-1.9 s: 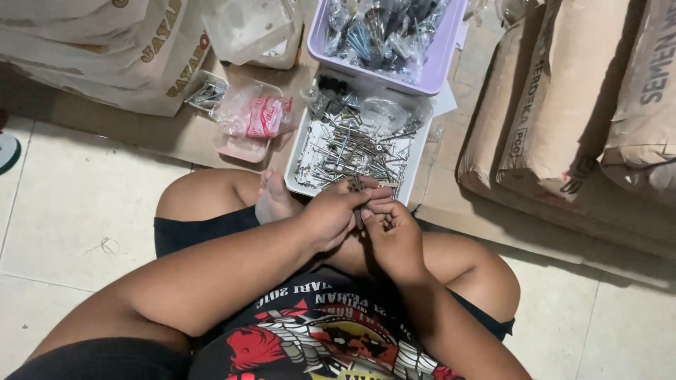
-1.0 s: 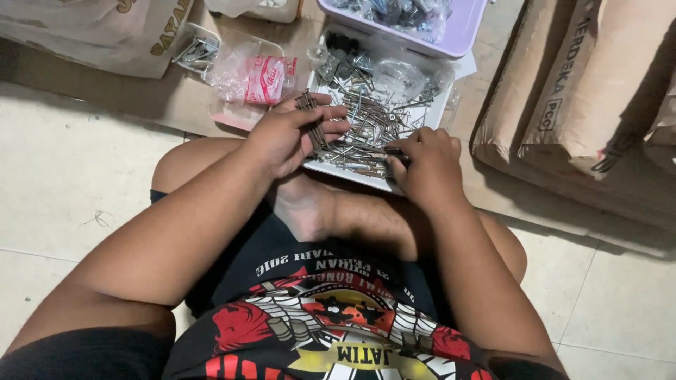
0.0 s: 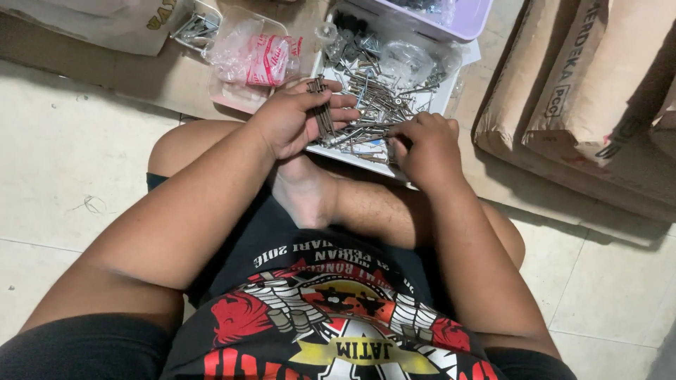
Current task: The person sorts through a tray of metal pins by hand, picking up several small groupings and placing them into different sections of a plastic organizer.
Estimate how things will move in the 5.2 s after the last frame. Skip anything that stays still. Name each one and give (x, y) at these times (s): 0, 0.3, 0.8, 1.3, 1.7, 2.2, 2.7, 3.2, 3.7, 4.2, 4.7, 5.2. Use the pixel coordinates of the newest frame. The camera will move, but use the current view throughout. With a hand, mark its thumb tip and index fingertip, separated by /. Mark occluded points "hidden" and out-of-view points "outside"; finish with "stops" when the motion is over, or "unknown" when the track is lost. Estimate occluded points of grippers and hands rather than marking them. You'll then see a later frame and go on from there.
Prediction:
bunch of long metal nails: (322, 107) (323, 107) (325, 106) (326, 110) (329, 115) (334, 118) (354, 121) (350, 124) (301, 92) (310, 98) stops
left hand: (324, 91)/(334, 85) (326, 92)/(336, 86) (326, 93)/(338, 86) (328, 88)/(339, 87) (328, 85)/(343, 87) (332, 89)/(349, 88) (356, 105)/(363, 88) (349, 101)/(355, 90) (317, 68)/(316, 74) (326, 85)/(325, 85) stops
right hand: (393, 144)/(394, 136) (377, 161)/(377, 151) (374, 146)/(377, 139) (391, 146)/(394, 138) (371, 138)/(373, 139) (399, 122)/(392, 120) (372, 132)/(373, 117) (371, 131)/(371, 120) (394, 146)/(392, 133) (384, 149)/(380, 146) (372, 151)/(374, 146) (373, 150)/(367, 121)

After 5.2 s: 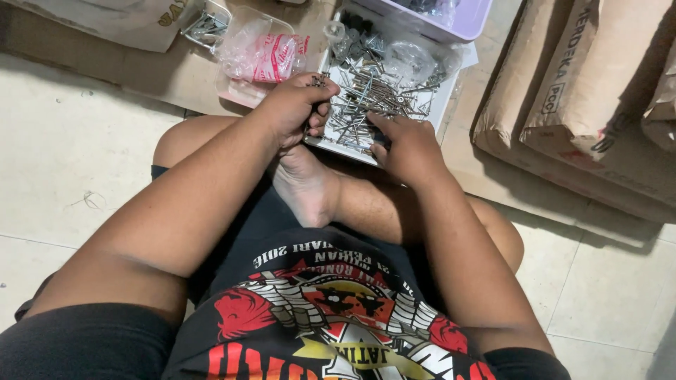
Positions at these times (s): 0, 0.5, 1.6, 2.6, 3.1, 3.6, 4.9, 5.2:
bunch of long metal nails: (315, 97) (314, 99) (325, 100) (324, 105) (330, 101) (326, 104) (360, 110) (357, 108)
left hand: (332, 86)/(330, 87) (328, 85)/(334, 85) (331, 81)/(341, 77) (332, 88)/(337, 84) (338, 74)/(344, 70) (332, 79)/(339, 77) (372, 103)/(380, 75) (370, 101)/(379, 76)
right hand: (376, 149)/(370, 120) (389, 157)/(381, 135) (401, 132)/(401, 130) (403, 147)/(408, 136) (424, 125)/(423, 111) (408, 129)/(412, 126) (378, 126)/(377, 128) (377, 127)/(377, 129)

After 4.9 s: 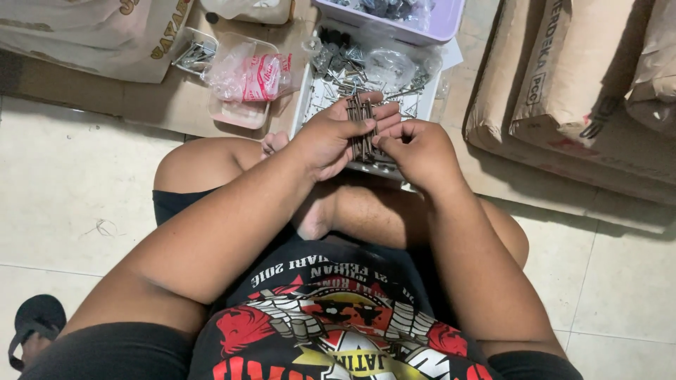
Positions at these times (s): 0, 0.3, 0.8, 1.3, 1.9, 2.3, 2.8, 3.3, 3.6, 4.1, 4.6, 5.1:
bunch of long metal nails: (361, 129) (358, 128) (346, 124) (379, 127) (378, 134) (379, 135) (395, 124) (401, 134) (408, 136) (392, 132) (378, 131) (382, 127)
small clear plastic bag: (389, 66) (389, 66) (389, 66) (389, 66) (389, 66) (389, 66) (389, 66) (401, 73) (397, 72) (389, 121) (378, 137) (375, 137)
left hand: (371, 123)/(378, 93) (370, 121)/(377, 95) (349, 97)/(353, 99) (384, 98)/(389, 100) (382, 119)/(381, 116) (381, 105)/(381, 108) (371, 80)/(367, 63) (374, 79)/(374, 75) (365, 91)/(362, 81) (363, 127)/(373, 104) (367, 147)/(384, 115) (373, 146)/(379, 107)
right hand: (381, 144)/(380, 144) (380, 144)/(380, 145) (390, 120)/(401, 101) (400, 106)/(393, 113) (389, 121)/(375, 121) (378, 133)/(372, 130) (401, 125)/(393, 122) (404, 132)/(398, 130) (416, 143)/(407, 140) (409, 142)/(404, 139) (394, 141)/(384, 136) (393, 140)/(386, 109)

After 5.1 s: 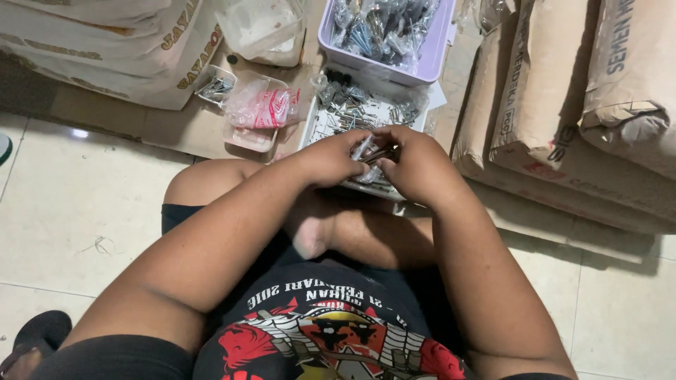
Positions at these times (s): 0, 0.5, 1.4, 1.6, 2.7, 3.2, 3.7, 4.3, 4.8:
bunch of long metal nails: (376, 153) (373, 145) (372, 146) (369, 147) (353, 156) (366, 161) (368, 145) (390, 157) (380, 135)
small clear plastic bag: (370, 158) (373, 152) (381, 149) (379, 147) (363, 143) (373, 143) (374, 126) (388, 137) (380, 119)
left hand: (368, 170)/(373, 137) (375, 165)/(381, 128) (367, 164)/(369, 141) (364, 164)/(369, 144) (341, 158)/(347, 146) (368, 172)/(366, 143) (350, 146)/(354, 129) (340, 147)/(346, 134) (341, 122)/(343, 110)
right hand: (386, 163)/(380, 137) (410, 137)/(412, 114) (396, 150)/(400, 134) (393, 150)/(395, 132) (373, 148)/(389, 146) (383, 136)/(400, 136) (374, 149)/(385, 125) (383, 151)/(397, 128) (399, 144)/(407, 120)

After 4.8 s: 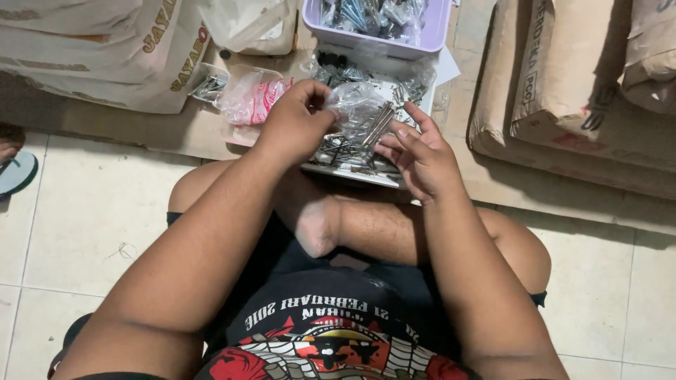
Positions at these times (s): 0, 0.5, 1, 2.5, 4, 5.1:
bunch of long metal nails: (377, 127) (310, 121) (309, 147) hidden hidden hidden
small clear plastic bag: (361, 114) (303, 107) (307, 135) hidden hidden hidden
left hand: (332, 116)/(334, 103) (290, 124)/(283, 112) (320, 140)/(308, 124) (347, 174)/(337, 144) (351, 174)/(338, 148) (355, 172)/(348, 148)
right hand: (400, 133)/(409, 105) (425, 147)/(423, 130) (387, 169)/(388, 151) (369, 187)/(371, 160) (367, 159)/(394, 135) (356, 202)/(380, 169)

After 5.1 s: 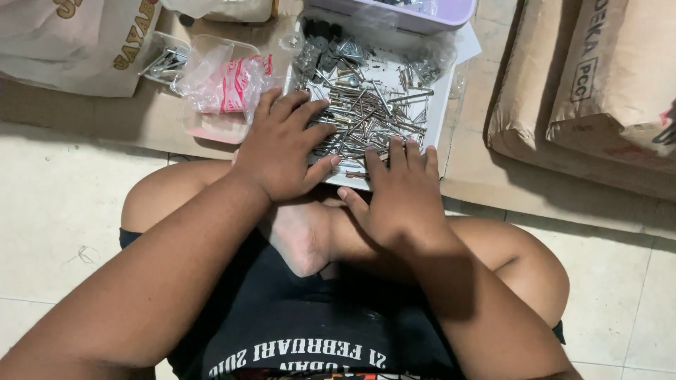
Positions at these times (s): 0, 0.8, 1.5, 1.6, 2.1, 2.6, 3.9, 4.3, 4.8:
left hand: (341, 157)/(333, 127) (331, 160)/(335, 129) (313, 161)/(315, 139) (313, 149)/(320, 140) (301, 130)/(310, 122) (254, 119)/(270, 77) (305, 125)/(300, 107) (319, 145)/(317, 119) (338, 150)/(327, 135)
right hand: (341, 193)/(371, 153) (380, 169)/(384, 149) (367, 168)/(364, 149) (353, 172)/(343, 147) (369, 168)/(359, 146) (370, 157)/(375, 146) (327, 191)/(338, 152) (347, 182)/(362, 135) (357, 176)/(369, 144)

